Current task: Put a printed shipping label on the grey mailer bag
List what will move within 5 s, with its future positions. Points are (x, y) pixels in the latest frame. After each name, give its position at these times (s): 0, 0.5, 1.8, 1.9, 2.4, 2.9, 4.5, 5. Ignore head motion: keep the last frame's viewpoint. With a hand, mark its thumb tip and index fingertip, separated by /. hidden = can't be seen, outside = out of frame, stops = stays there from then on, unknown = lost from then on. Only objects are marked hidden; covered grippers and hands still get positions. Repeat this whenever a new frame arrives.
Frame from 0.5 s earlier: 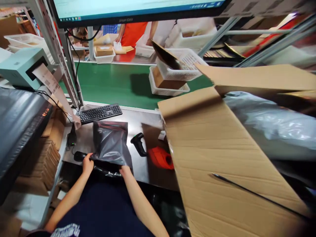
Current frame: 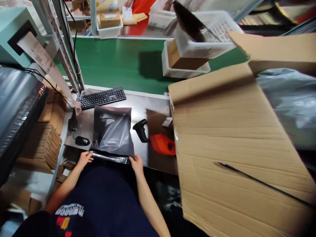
dark grey mailer bag: (112, 134) (114, 133) (121, 134) (120, 134) (118, 136) (117, 140) (127, 135) (115, 144)
left hand: (96, 153)/(93, 155) (97, 158)/(95, 159) (91, 147)/(98, 143) (91, 148)/(99, 143) (89, 154)/(97, 151) (89, 159)/(95, 155) (91, 132)/(89, 135) (91, 134)/(93, 134)
right hand: (130, 156)/(133, 154) (98, 159)/(96, 158) unknown

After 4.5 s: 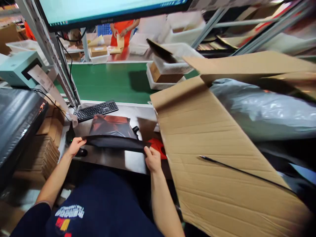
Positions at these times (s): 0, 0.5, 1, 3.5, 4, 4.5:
dark grey mailer bag: (114, 134) (109, 149) (111, 148) (114, 143) stops
white printed shipping label: (42, 79) (42, 79) (42, 79) (47, 79) (115, 152) (114, 146)
left hand: (87, 140)/(86, 144) (88, 144)/(90, 144) (93, 143)/(89, 139) (66, 84)/(68, 84) (111, 146)/(108, 149) (107, 142)/(105, 145)

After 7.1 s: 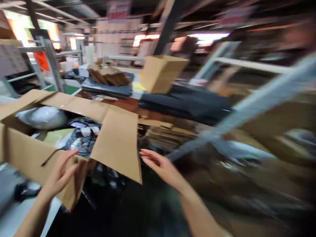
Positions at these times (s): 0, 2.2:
crumpled light grey plastic bag: (43, 117) (59, 115)
left hand: (78, 172)/(79, 160) (55, 155)/(58, 142)
right hand: (142, 158)/(138, 151) (61, 102)/(67, 105)

